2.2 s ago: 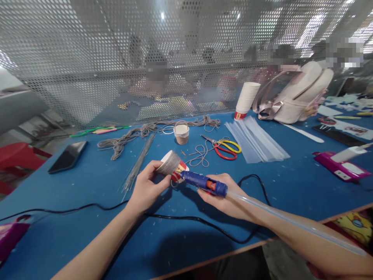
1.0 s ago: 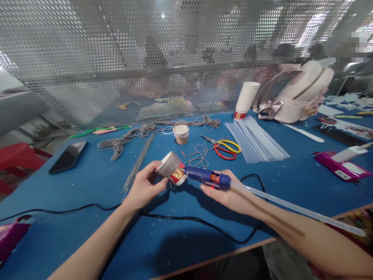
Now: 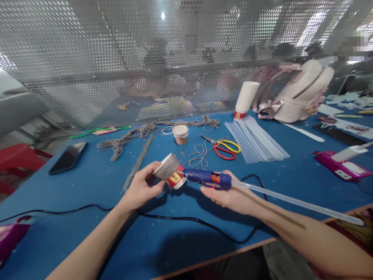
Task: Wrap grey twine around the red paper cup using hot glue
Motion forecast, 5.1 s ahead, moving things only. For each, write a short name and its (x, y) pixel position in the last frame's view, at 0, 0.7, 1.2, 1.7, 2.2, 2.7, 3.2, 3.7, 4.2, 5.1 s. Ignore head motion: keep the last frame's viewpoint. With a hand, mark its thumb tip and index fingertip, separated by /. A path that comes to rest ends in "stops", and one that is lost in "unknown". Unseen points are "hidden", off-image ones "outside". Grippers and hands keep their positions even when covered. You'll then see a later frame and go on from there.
red paper cup partly wrapped in grey twine: (171, 170) (172, 169) (172, 169) (172, 171) (171, 172) (165, 164) (151, 154) (147, 154) (166, 170) (171, 176)
blue hot glue gun: (207, 178) (205, 182) (205, 182) (210, 169) (210, 170) (213, 180) (205, 193) (204, 198) stops
loose strand of grey twine: (199, 156) (199, 156) (199, 156) (199, 156) (199, 156) (199, 156) (199, 156) (199, 156) (181, 179) (178, 172)
left hand: (166, 182)/(163, 178) (168, 180)/(167, 177) (168, 179)/(167, 176) (166, 182)/(165, 176) (166, 182)/(164, 176) (162, 173)/(158, 169) (149, 164)/(145, 162) (148, 168)/(143, 166) (166, 174)/(163, 173) (168, 179)/(167, 177)
right hand: (200, 188)/(212, 194) (200, 194)/(212, 198) (200, 193)/(211, 198) (203, 181)/(215, 192) (203, 182)/(215, 192) (209, 193)/(216, 191) (216, 188)/(203, 184) (157, 179)/(157, 167) (174, 168)/(172, 169) (179, 168)/(180, 172)

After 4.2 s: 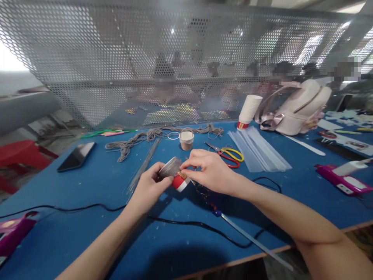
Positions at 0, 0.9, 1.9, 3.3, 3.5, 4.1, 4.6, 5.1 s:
red paper cup partly wrapped in grey twine: (175, 173) (179, 179) (179, 177) (180, 178) (181, 179) (180, 179) (179, 178) (177, 179)
loose strand of grey twine: (191, 181) (189, 175) (189, 174) (191, 173) (191, 173) (191, 171) (192, 169) (207, 156)
left hand: (174, 177)/(171, 176) (177, 182)/(175, 180) (179, 182)/(173, 182) (177, 184)/(175, 182) (178, 184)/(176, 181) (177, 184)/(173, 181) (169, 177)/(168, 182) (160, 166)/(169, 181)
right hand: (183, 171)/(180, 172) (187, 172)/(188, 176) (188, 174)/(190, 178) (188, 174)/(192, 178) (189, 173)/(192, 177) (189, 171)/(191, 175) (187, 170)/(190, 172) (180, 202)/(177, 161)

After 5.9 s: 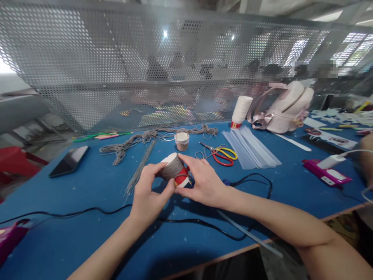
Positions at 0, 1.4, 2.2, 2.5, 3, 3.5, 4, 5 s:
red paper cup partly wrapped in grey twine: (175, 170) (171, 173) (171, 172) (160, 163) (164, 165) (159, 166) (125, 148) (173, 172)
blue hot glue gun: (226, 184) (226, 184) (226, 184) (226, 184) (226, 184) (210, 196) (274, 219) (208, 185)
loose strand of grey twine: (201, 155) (186, 177) (188, 175) (190, 198) (207, 168) stops
left hand: (169, 178)/(168, 166) (164, 176)/(162, 167) (167, 177)/(163, 168) (159, 172)/(150, 168) (163, 173)/(147, 171) (155, 174)/(137, 171) (123, 155)/(99, 155) (170, 179)/(162, 172)
right hand: (174, 191)/(176, 157) (185, 181)/(182, 173) (187, 177)/(188, 173) (203, 224)/(190, 216) (240, 230)/(237, 228) (231, 193)/(216, 191) (282, 217)/(262, 205) (204, 194)/(204, 193)

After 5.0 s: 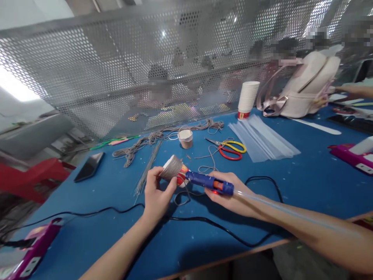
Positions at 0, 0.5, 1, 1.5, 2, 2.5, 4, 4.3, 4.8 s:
right hand: (208, 192)/(207, 191) (204, 194)/(207, 194) (205, 194)/(208, 194) (205, 193)/(210, 195) (206, 193)/(214, 196) (207, 197)/(213, 198) (210, 194)/(217, 196) stops

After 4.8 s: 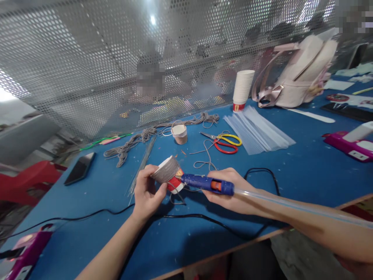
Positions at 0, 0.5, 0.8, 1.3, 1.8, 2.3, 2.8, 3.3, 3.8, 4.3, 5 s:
blue hot glue gun: (208, 184) (210, 181) (210, 181) (210, 184) (209, 183) (209, 184) (210, 180) (211, 177) (211, 174) (211, 173) (219, 170)
right hand: (205, 193)/(214, 195) (206, 190)/(215, 193) (206, 189)/(215, 193) (208, 193)/(211, 193) (207, 191)/(214, 194) (207, 194)/(215, 197) (208, 189)/(214, 192) (208, 187)/(214, 191) (209, 184)/(215, 188) (209, 183)/(214, 187) (214, 182)/(219, 180)

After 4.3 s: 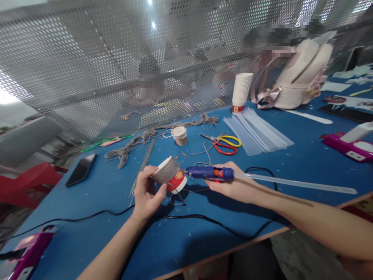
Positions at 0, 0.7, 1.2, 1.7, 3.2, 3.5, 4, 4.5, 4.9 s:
red paper cup partly wrapped in grey twine: (171, 174) (166, 170) (125, 140) (133, 105) (175, 164) (174, 165) (172, 160) (176, 165) (178, 166)
blue hot glue gun: (210, 173) (219, 170) (219, 186) (185, 196) stops
loose strand of grey twine: (205, 159) (205, 159) (205, 159) (205, 159) (180, 156) (180, 158) (180, 163) (183, 166) (184, 165)
left hand: (166, 183)/(159, 174) (162, 177)/(153, 171) (125, 145)/(106, 143) (131, 115)/(116, 107) (171, 165)/(169, 162) (170, 168)/(169, 163) (174, 169)/(170, 166) (177, 171)/(173, 171) (177, 172)/(172, 172)
right hand: (209, 183)/(214, 187) (214, 182)/(218, 180) (231, 182)/(217, 180) (195, 201)/(187, 195) (181, 160)/(180, 161) (181, 161)/(181, 163) (182, 164)/(182, 168) (185, 167)/(186, 172) (187, 166)/(188, 171)

